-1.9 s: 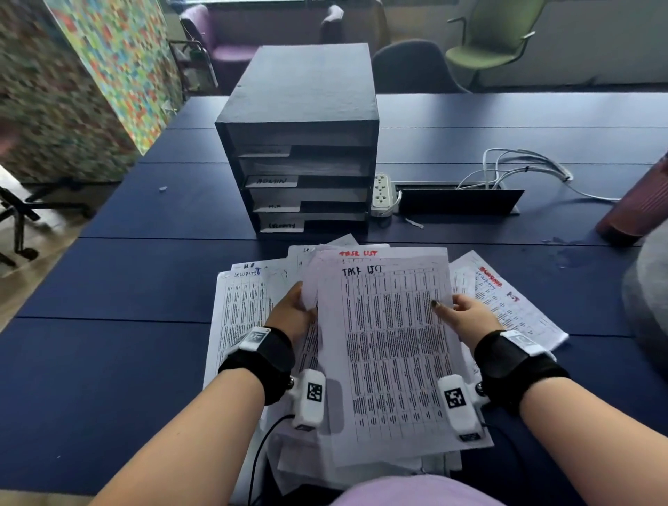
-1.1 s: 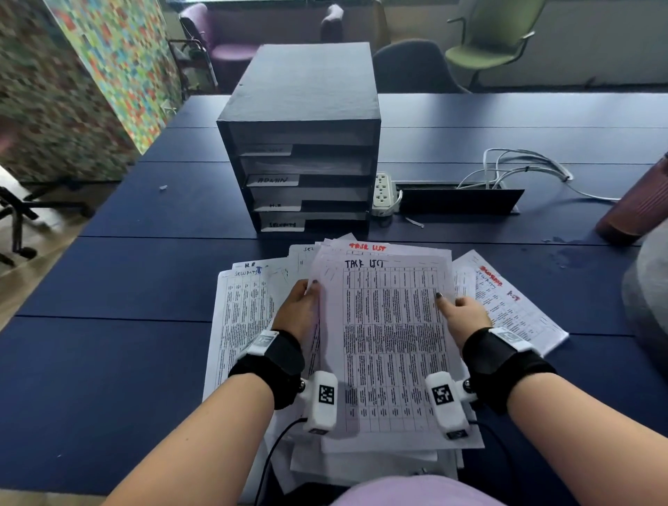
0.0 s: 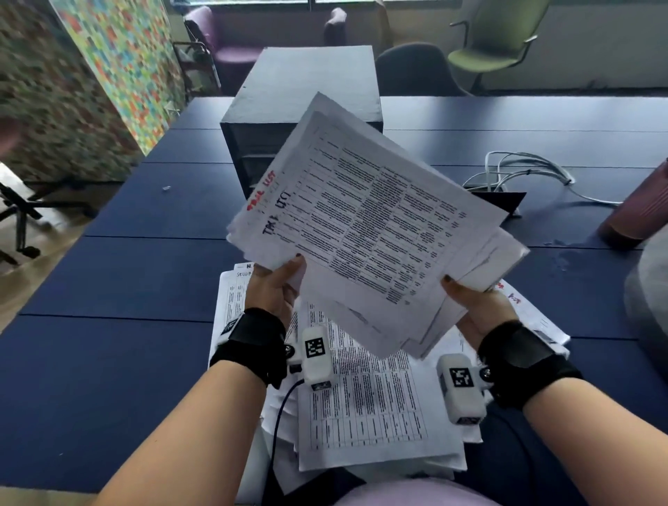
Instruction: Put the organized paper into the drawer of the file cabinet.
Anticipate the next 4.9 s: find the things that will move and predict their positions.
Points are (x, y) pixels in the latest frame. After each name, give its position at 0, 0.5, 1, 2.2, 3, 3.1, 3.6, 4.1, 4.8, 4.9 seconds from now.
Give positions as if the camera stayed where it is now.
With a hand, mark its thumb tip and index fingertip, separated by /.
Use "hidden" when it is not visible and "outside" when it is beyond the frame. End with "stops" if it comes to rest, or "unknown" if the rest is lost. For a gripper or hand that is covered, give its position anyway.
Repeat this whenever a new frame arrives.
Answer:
stack of Task List papers: (371, 224) (373, 267) (381, 263) (375, 264) (379, 271) (373, 272) (356, 283) (317, 236) (295, 171) (300, 170)
left hand: (302, 263)/(289, 244) (305, 282)/(292, 266) (293, 256)/(286, 244) (304, 260)/(287, 248) (288, 276)/(288, 251) (285, 272)/(285, 245) (285, 245)/(275, 233) (254, 218)/(257, 211) (246, 184)/(249, 184) (251, 179)/(251, 175)
right hand: (439, 281)/(441, 268) (459, 284)/(454, 261) (483, 273)/(471, 254) (454, 274)/(453, 274) (470, 249)/(474, 250) (469, 239)/(485, 218) (416, 247)/(415, 248) (381, 227)/(381, 228) (341, 178)/(344, 193) (347, 183)/(349, 189)

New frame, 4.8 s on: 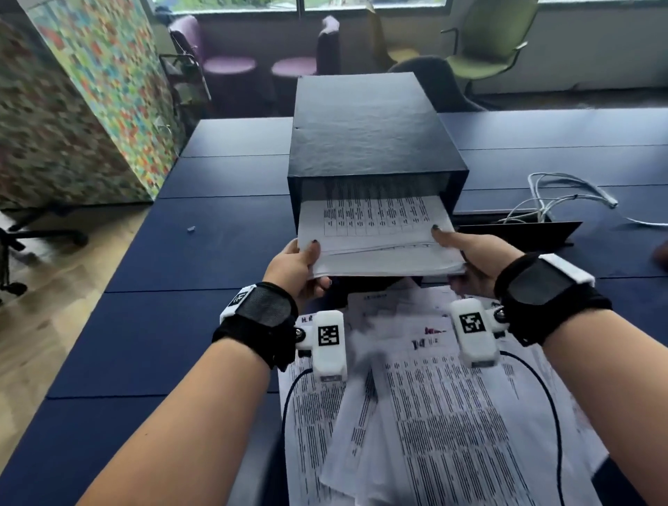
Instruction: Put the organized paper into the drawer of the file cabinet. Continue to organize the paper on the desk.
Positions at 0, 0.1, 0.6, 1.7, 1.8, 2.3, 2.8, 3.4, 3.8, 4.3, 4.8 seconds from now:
stack of Task List papers: (376, 227) (378, 225) (373, 187) (381, 185) stops
stack of H.R. papers: (449, 423) (449, 423) (449, 423) (449, 423) (449, 423) (467, 446) (484, 455) (486, 442) (487, 452) (489, 454) (496, 455)
left hand: (319, 244)/(322, 243) (323, 237)/(320, 230) (330, 210)/(333, 194) (356, 299)/(369, 288) (366, 325)/(371, 315) (416, 364)/(411, 359) (404, 370)/(414, 356) (434, 376)/(442, 370) (417, 366)/(417, 348) (421, 364)/(422, 354) (425, 381)/(442, 377)
right hand: (428, 233)/(428, 248) (433, 238)/(431, 243) (429, 202)/(428, 190) (442, 311)/(433, 274) (456, 343)/(450, 308) (496, 374)/(485, 333) (515, 384)/(492, 352) (507, 359)/(502, 357) (502, 367)/(489, 362) stops

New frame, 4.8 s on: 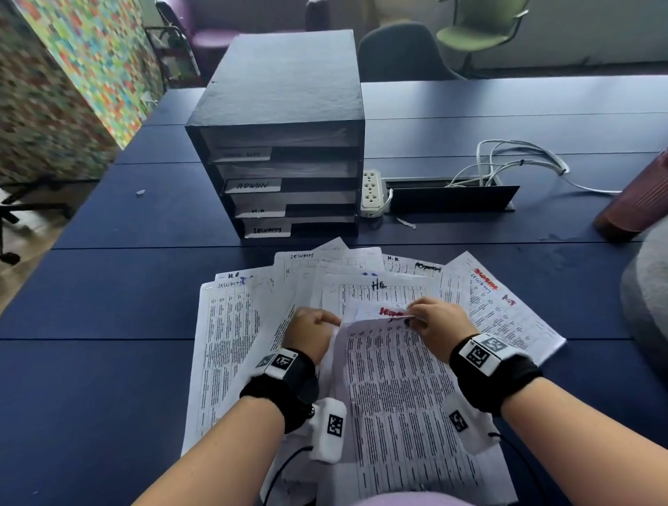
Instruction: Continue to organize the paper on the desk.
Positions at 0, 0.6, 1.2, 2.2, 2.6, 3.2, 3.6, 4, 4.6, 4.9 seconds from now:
stack of H.R. papers: (407, 407) (414, 399) (404, 384) (406, 394) (406, 399) (407, 402) (406, 405) (406, 406) (415, 361) (419, 384)
printed sheet with dark HR heading: (374, 292) (362, 283) (338, 216) hidden hidden hidden hidden hidden hidden hidden
printed sheet with blue H.R. heading: hidden hidden hidden (357, 286) (357, 291) (319, 285) (304, 207) (295, 212) hidden hidden
left hand: (327, 331)/(342, 327) (307, 287)/(312, 296) (263, 218)/(271, 204) (319, 314)/(309, 300) (329, 314)/(318, 300) (259, 275)/(268, 247) (239, 226)/(237, 191) (237, 232)/(227, 202) (342, 318)/(351, 315) (346, 319)/(356, 330)
right hand: (404, 316)/(398, 316) (416, 308)/(413, 306) (432, 294)/(423, 290) (420, 316)/(418, 311) (419, 322)/(414, 310) (426, 321)/(423, 318) (428, 318)/(420, 315) (422, 316)/(414, 311) (440, 273)/(431, 236) (432, 289)/(432, 276)

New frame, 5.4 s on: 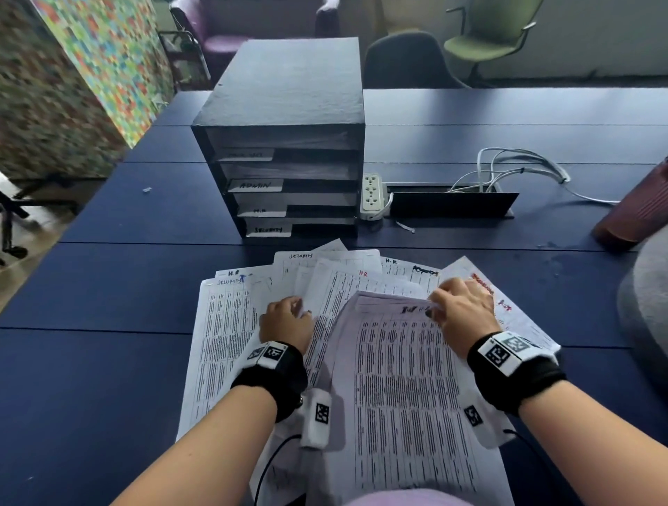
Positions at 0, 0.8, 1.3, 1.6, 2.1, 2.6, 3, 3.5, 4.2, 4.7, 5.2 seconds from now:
stack of H.R. papers: (409, 394) (407, 392) (403, 394) (407, 396) (406, 360) (404, 371) (406, 386) (400, 389) stops
printed sheet with red H.R. heading: (339, 287) (333, 281) (306, 272) (251, 185) (351, 237) hidden hidden hidden hidden hidden hidden
left hand: (306, 313)/(300, 299) (306, 303)/(300, 288) (243, 258)/(252, 255) (177, 206)/(186, 202) (292, 270)/(304, 258) (332, 328)/(352, 319) (300, 313)/(305, 301) (298, 317)/(293, 324) (309, 312)/(294, 310) (296, 320)/(272, 311) (290, 318)/(276, 294)
right hand: (426, 305)/(426, 301) (436, 311)/(437, 301) (438, 335)/(441, 320) (453, 334)/(445, 315) (467, 301)/(453, 288) (455, 307)/(455, 302) (452, 344)/(449, 327) (445, 340)/(440, 329) (445, 340)/(443, 325) (435, 333)/(439, 324) (443, 339)/(441, 325)

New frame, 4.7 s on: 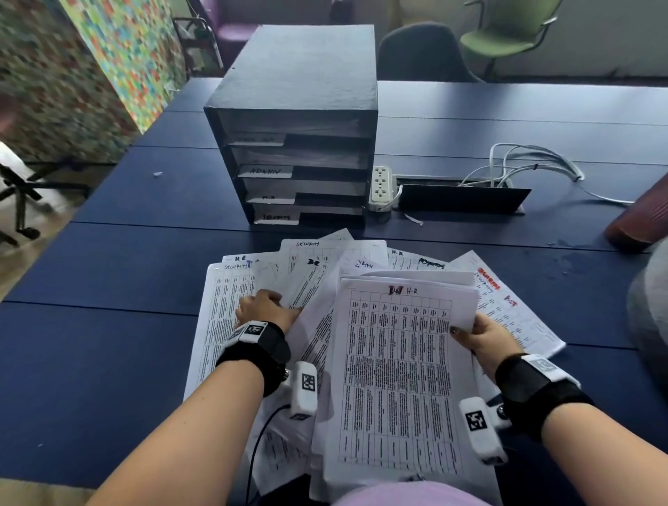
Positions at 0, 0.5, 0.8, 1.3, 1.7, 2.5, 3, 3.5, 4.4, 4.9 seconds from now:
stack of H.R. papers: (402, 378) (401, 376) (400, 375) (393, 376) (394, 372) (342, 356) (371, 364) stops
H.R. sheet with small dark scribble: (308, 280) (307, 275) (308, 278) (300, 276) (238, 210) (345, 335) (374, 358) stops
printed sheet with black H.R. corner heading: (240, 258) (240, 258) (240, 258) (240, 258) (240, 258) (240, 258) (240, 258) (238, 276) (230, 240) (244, 137)
left hand: (300, 306)/(277, 298) (295, 305)/(281, 280) (299, 307)/(291, 279) (273, 293)/(269, 294) (168, 209)/(168, 203) (280, 306)/(282, 291) (219, 303)/(201, 291) (237, 290)/(246, 287) (172, 232)/(178, 232) (148, 132)/(152, 136)
right hand: (439, 324)/(443, 317) (447, 332)/(445, 318) (445, 331)/(444, 317) (438, 335)/(437, 317) (439, 327)/(439, 311) (420, 289)/(414, 301) (421, 341)/(426, 330) (421, 345)/(424, 333) (425, 347)/(425, 333) (427, 340)/(428, 325)

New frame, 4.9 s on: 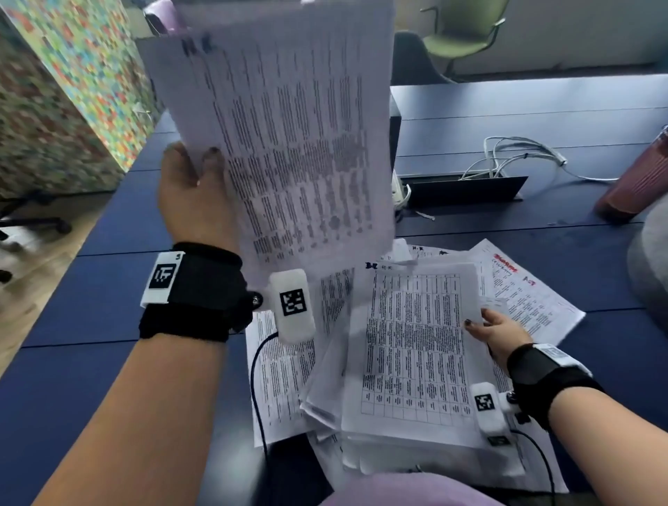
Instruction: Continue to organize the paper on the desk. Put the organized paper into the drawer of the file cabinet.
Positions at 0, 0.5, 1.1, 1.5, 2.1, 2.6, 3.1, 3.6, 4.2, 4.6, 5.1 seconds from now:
stack of H.R. papers: (415, 353) (402, 345) (379, 349) (376, 346) (366, 352) (361, 348) (362, 347) (367, 338) (341, 242) (367, 237) (379, 254)
printed sheet with black H.R. corner heading: (287, 151) (393, 329) (371, 344) (369, 344) (359, 352) (354, 343) (309, 324) hidden hidden hidden hidden
H.R. sheet with crossed-out black word: (441, 257) (441, 257) (441, 257) (450, 266) (455, 258) (490, 169) (389, 320) (367, 323) (341, 236) (364, 228) (379, 263)
left hand: (212, 155)/(218, 158) (333, 296)/(331, 292) (318, 299)/(314, 303) (317, 304)/(304, 300) (305, 312)/(306, 299) (296, 305)/(298, 297) (295, 299)/(295, 294) (311, 299)/(306, 280) (281, 234)/(268, 214) (298, 243)/(284, 224) (304, 286)/(295, 268)
right hand: (463, 325)/(461, 312) (464, 314)/(458, 305) (481, 277)/(482, 272) (471, 287)/(487, 292) (490, 271)/(490, 270) (566, 134)/(579, 138) (440, 278)/(437, 279) (418, 302)/(425, 294) (424, 314)/(405, 302) (433, 287)/(431, 275) (462, 256)/(469, 239)

